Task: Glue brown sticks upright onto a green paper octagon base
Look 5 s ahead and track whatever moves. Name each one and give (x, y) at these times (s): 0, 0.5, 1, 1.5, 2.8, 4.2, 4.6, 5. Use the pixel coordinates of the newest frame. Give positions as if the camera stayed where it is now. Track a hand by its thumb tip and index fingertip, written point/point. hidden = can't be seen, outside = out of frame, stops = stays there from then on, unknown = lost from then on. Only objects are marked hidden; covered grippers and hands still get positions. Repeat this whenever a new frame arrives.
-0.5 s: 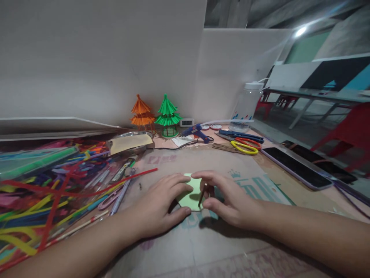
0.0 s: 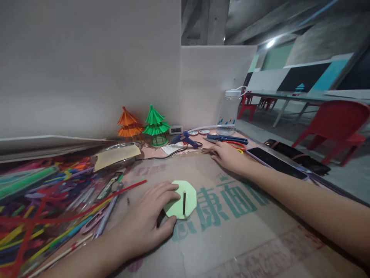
brown stick: hidden hidden hidden (205, 145) (186, 149) (127, 132) (146, 143) (145, 145)
left hand: (170, 218)/(179, 201) (172, 217)/(180, 201) (128, 243)/(155, 246) (105, 224)/(128, 252) (147, 226)/(165, 221) (132, 123)/(135, 137) (149, 147)/(155, 149) (149, 146)/(151, 150)
right hand: (212, 155)/(209, 152) (214, 153)/(213, 155) (214, 152)/(213, 155) (210, 148)/(207, 148) (194, 149)/(189, 152) (195, 143)/(197, 138) (191, 147)/(191, 138) (184, 144)/(186, 140)

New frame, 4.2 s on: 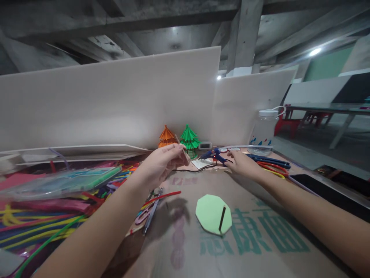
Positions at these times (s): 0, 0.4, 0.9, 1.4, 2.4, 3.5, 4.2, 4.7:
brown stick: (182, 150) (197, 160) (197, 161) (177, 145) hidden hidden (190, 150) (181, 149)
blue hot glue gun: (215, 155) (217, 156) (213, 155) (220, 146) (243, 147) (240, 150) (251, 148) (261, 172)
left hand: (188, 144)/(185, 154) (201, 163)/(203, 166) (201, 163)/(200, 166) (178, 136)/(179, 146) (193, 161)/(195, 187) outside (189, 149)/(181, 140) (181, 139)/(181, 147)
right hand: (225, 161)/(227, 156) (222, 165)/(221, 155) (214, 160)/(215, 157) (214, 148)/(213, 149) (229, 151)/(225, 159) (226, 156)/(222, 164) (235, 153)/(226, 163) (246, 188)/(230, 182)

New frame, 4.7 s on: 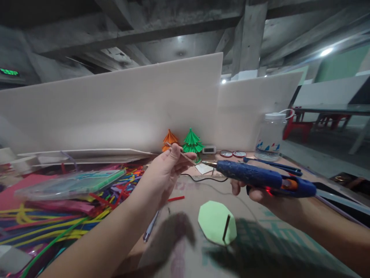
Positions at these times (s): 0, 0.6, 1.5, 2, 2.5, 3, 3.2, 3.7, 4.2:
brown stick: (182, 154) (183, 155) (185, 157) (186, 157) (179, 152) (184, 155) (184, 156) (203, 175) (252, 189)
blue hot glue gun: (263, 180) (265, 184) (263, 185) (261, 184) (225, 163) (213, 159) (214, 159) stops
left hand: (181, 144)/(183, 151) (182, 145)/(185, 158) (185, 146)/(184, 159) (186, 146)/(186, 160) (184, 147)/(181, 152) (189, 148)/(189, 151) (188, 146)/(187, 152) (213, 174)/(210, 182) (223, 207)/(225, 175)
right hand: (248, 196)/(234, 189) (243, 206)/(247, 188) (234, 200)/(244, 187) (240, 198)/(241, 186) (223, 168)/(228, 170) (213, 164)/(217, 165) (215, 164)/(217, 161) (234, 161)/(230, 163) (257, 172)/(250, 176)

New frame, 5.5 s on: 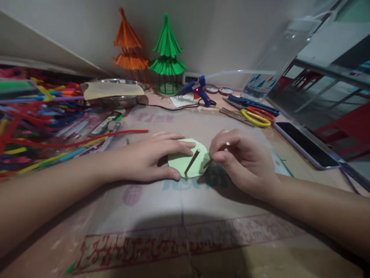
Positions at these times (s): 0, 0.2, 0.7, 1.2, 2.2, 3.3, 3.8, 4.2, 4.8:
green paper octagon: (188, 158) (188, 158) (188, 158) (188, 158) (188, 158) (188, 158) (189, 147) (187, 143) (187, 143)
brown stick: (192, 161) (192, 161) (192, 161) (192, 161) (192, 161) (192, 161) (192, 161) (192, 161) (181, 140)
brown stick: (213, 158) (209, 159) (208, 159) (208, 160) (207, 160) (207, 159) (200, 147) stops
left hand: (181, 181)/(195, 155) (181, 181)/(195, 156) (181, 180)/(196, 156) (181, 180)/(195, 156) (181, 180)/(195, 156) (181, 179)/(194, 155) (179, 156)/(188, 150) (184, 162)/(188, 144) (182, 141)/(179, 143)
right hand: (210, 156)/(214, 158) (205, 159)/(211, 160) (204, 159)/(208, 161) (204, 160)/(208, 162) (201, 157)/(206, 161) (222, 172)/(209, 150) (218, 135)/(206, 124) (201, 145)/(197, 137) (196, 146)/(196, 153)

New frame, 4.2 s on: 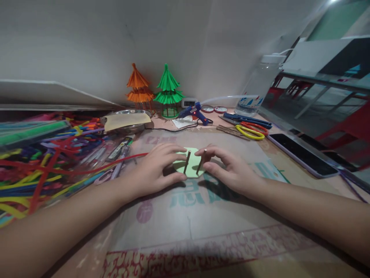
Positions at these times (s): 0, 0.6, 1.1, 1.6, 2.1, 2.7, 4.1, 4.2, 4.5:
brown stick: (187, 162) (183, 160) (180, 157) stops
brown stick: (201, 162) (201, 162) (201, 163) (173, 148) stops
left hand: (188, 179)/(191, 162) (184, 161)/(182, 162) (183, 165)/(188, 151) (183, 171)/(189, 141) (184, 176)/(188, 148) (171, 168)/(178, 142) (162, 177)/(171, 145) (157, 173)/(169, 146) (165, 134)/(168, 133)
right hand: (201, 163)/(197, 156) (197, 164)/(198, 170) (196, 166)/(196, 158) (209, 174)/(202, 153) (206, 150)/(198, 141) (206, 151)/(200, 146) (236, 135)/(232, 136) (234, 134)/(230, 134) (222, 121)/(214, 121)

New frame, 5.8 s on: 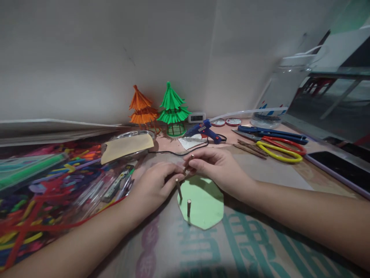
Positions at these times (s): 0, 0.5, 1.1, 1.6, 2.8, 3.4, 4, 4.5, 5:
brown stick: (186, 168) (190, 158) (191, 158) (192, 155) (178, 218) (178, 215) (192, 184) (196, 218) (201, 214)
left hand: (181, 175)/(184, 178) (179, 166)/(187, 162) (180, 170)/(183, 171) (169, 156)/(167, 164) unknown
right hand: (186, 164)/(185, 161) (195, 148)/(197, 149) (195, 147)/(197, 150) (197, 140)/(200, 143) unknown

